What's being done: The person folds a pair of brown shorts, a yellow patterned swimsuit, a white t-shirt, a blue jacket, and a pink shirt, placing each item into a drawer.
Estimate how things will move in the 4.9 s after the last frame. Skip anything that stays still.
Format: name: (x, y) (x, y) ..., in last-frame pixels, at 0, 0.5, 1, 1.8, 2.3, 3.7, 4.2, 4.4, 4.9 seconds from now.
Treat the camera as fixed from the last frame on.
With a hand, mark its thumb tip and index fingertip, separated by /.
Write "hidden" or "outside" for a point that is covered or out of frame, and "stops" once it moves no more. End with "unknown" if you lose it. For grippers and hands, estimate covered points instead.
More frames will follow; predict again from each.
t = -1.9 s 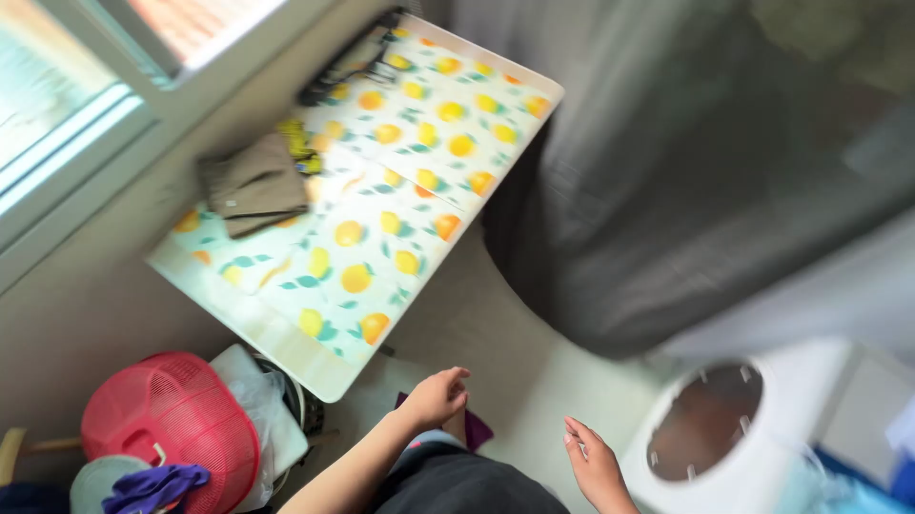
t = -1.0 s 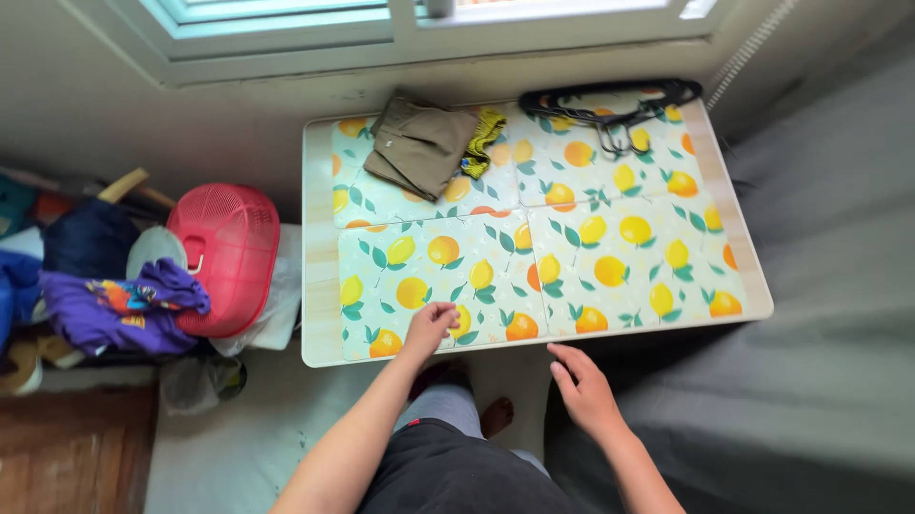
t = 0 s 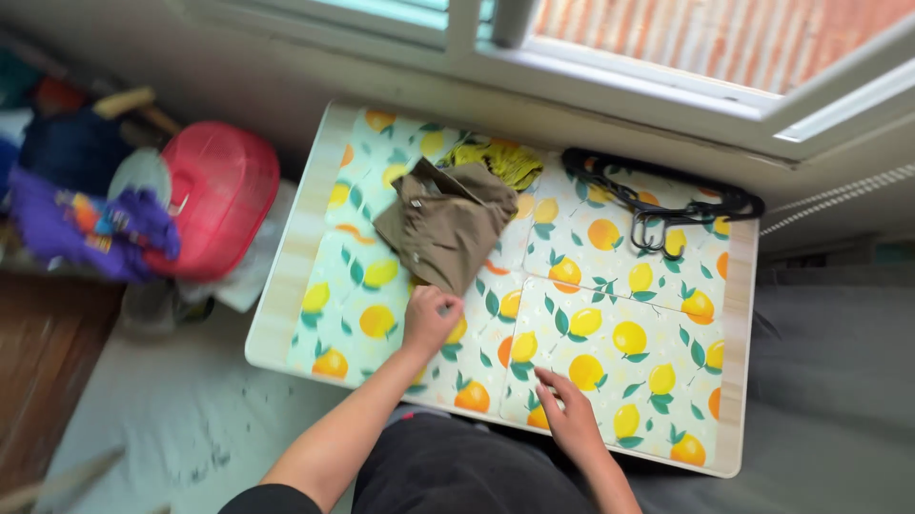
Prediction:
brown shorts: (448, 226) outside outside outside outside hidden outside outside outside
left hand: (460, 304)/(455, 305) outside outside/(510, 511) outside outside unknown
right hand: (540, 388)/(537, 372) (556, 450)/(548, 416) outside outside outside outside outside outside outside

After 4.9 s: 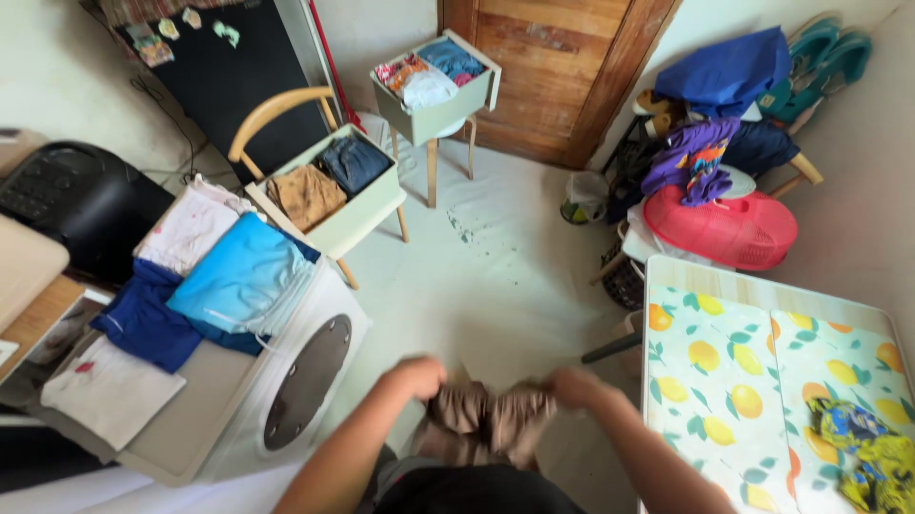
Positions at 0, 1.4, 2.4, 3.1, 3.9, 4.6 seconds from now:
brown shorts: (486, 421) (655, 414) outside outside outside outside
left hand: (426, 391)/(439, 392) (594, 380)/(619, 365) outside (834, 472)/(819, 453) (877, 486)/(898, 475) outside/(909, 498)
right hand: (547, 393)/(545, 393) (712, 489)/(718, 476) outside outside outside outside

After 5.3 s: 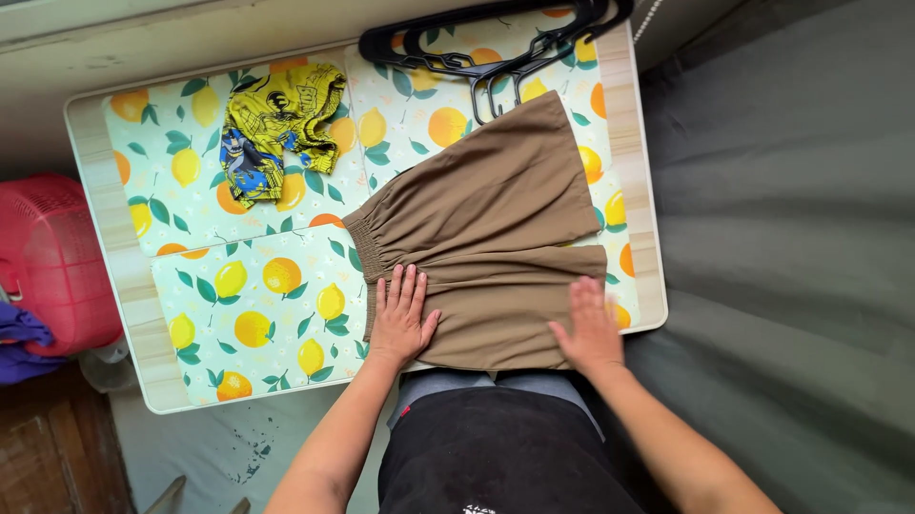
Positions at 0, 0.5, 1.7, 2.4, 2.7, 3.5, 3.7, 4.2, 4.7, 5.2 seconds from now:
brown shorts: (483, 250) (478, 242) (494, 255) (492, 256) (487, 260) (475, 265) (472, 265) (505, 248) (500, 287) (486, 329)
left hand: (438, 312)/(421, 272) (457, 339)/(447, 290) (446, 261)/(413, 214) (449, 268)/(403, 210) (446, 264)/(394, 210) (413, 333)/(401, 298) (412, 337)/(400, 304) (404, 332)/(382, 316) (386, 342)/(377, 328) (371, 397)/(378, 367)
right hand: (552, 324)/(577, 281) (483, 306)/(495, 259) (472, 219)/(470, 173) (456, 254)/(460, 205) (535, 226)/(558, 178) (526, 347)/(543, 302) (557, 348)/(574, 313) (580, 358)/(582, 339) (589, 409)/(605, 393) (616, 461)/(610, 435)

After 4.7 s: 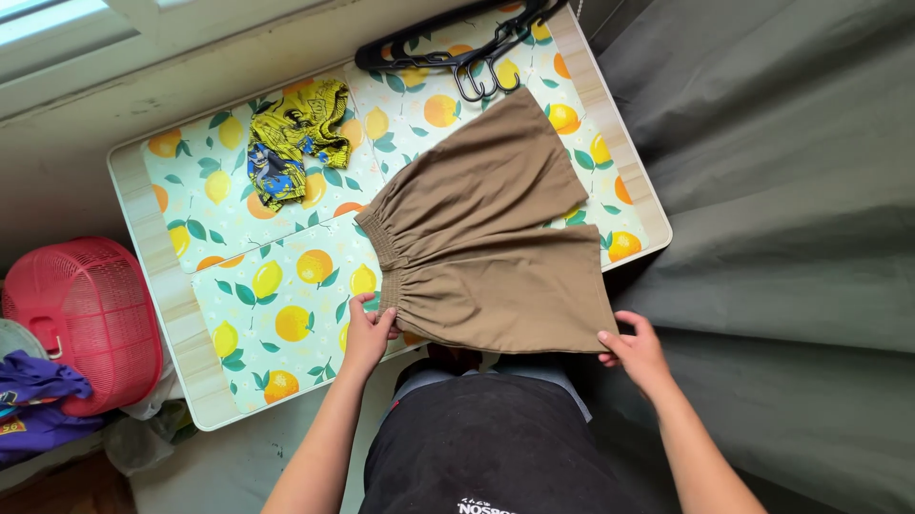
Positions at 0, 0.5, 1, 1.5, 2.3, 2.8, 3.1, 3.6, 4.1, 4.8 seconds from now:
brown shorts: (489, 236) (481, 253) (478, 216) (472, 218) (473, 222) (467, 222) (464, 220) (458, 215) (458, 213) (469, 221)
left hand: (393, 311)/(383, 303) (387, 348)/(389, 321) (376, 270)/(375, 260) (372, 242)/(364, 241) (422, 240)/(398, 216) (421, 241)/(394, 217) (419, 239)/(392, 215) (418, 237)/(390, 213) (417, 234)/(387, 212) (388, 256)/(368, 249)
right hand: (603, 334)/(615, 318) (635, 343)/(622, 323) (583, 162)/(588, 163) (521, 142)/(524, 138) (446, 241)/(443, 199) (504, 202)/(511, 162) (451, 217)/(448, 176) (457, 208)/(464, 166) (511, 215)/(518, 175) (523, 218)/(531, 179)

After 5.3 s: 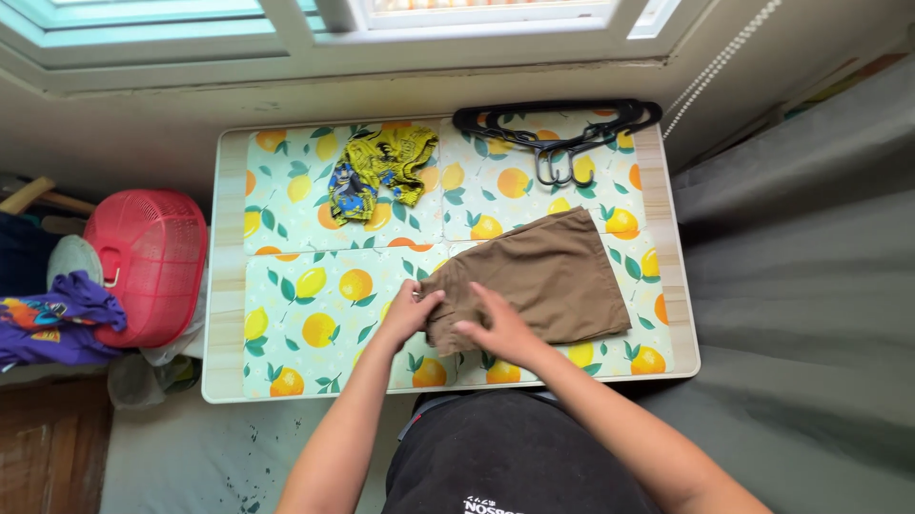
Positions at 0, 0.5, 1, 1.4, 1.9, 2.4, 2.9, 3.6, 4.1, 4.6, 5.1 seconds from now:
brown shorts: (529, 281) (553, 287) (546, 274) (541, 275) (541, 277) (554, 297) (555, 297) (564, 319) (512, 394) outside outside
left hand: (442, 294)/(428, 295) (508, 288)/(503, 269) (537, 287)/(516, 246) (541, 298)/(512, 250) (539, 300)/(513, 253) (504, 266)/(487, 261) (505, 265)/(499, 258) (514, 321)/(507, 308) (476, 430)/(454, 396) outside outside
right hand: (460, 329)/(473, 283) (571, 280)/(560, 253) (574, 251)/(593, 216) (548, 280)/(561, 232) (545, 280)/(559, 234) (576, 240)/(572, 226) (589, 255)/(582, 252) (606, 300)/(589, 280) (546, 362)/(529, 344) outside outside

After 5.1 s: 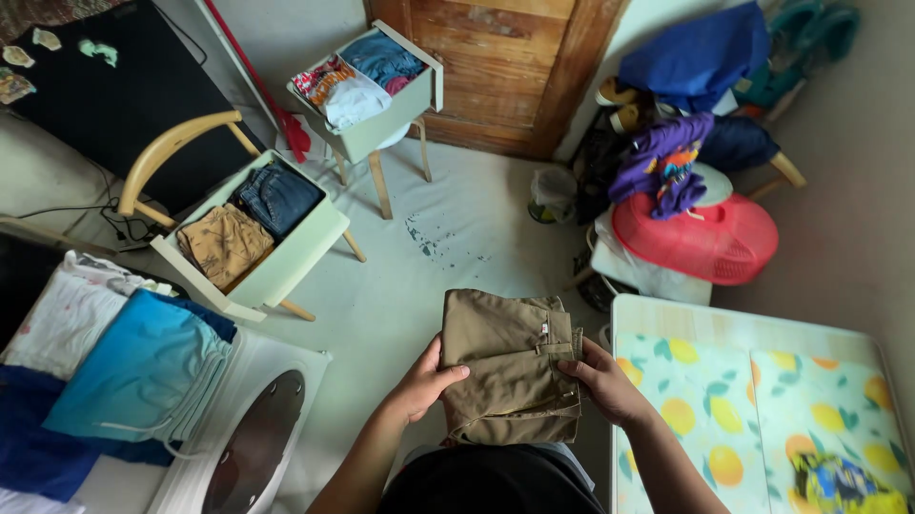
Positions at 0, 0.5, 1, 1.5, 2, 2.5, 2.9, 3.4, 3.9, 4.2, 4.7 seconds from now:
brown shorts: (510, 367) (551, 242) (549, 185) (544, 123) (507, 33) (429, 15) (383, 13) outside (274, 2) (246, 30) (205, 99)
left hand: (466, 369)/(460, 330) (511, 244)/(503, 218) (513, 187)/(504, 167) (509, 127)/(502, 111) (484, 46)/(465, 38) (408, 27)/(389, 23) (365, 26)/(344, 26) (317, 25)/(291, 47) (286, 21)/(267, 43) (250, 39)/(234, 49) (184, 83)/(167, 87)
right hand: (562, 362)/(552, 342) (596, 236)/(585, 224) (592, 174)/(582, 168) (585, 107)/(579, 103) (534, 14)/(523, 9) outside outside outside outside (240, 11)/(225, 27) (230, 90)/(219, 108)

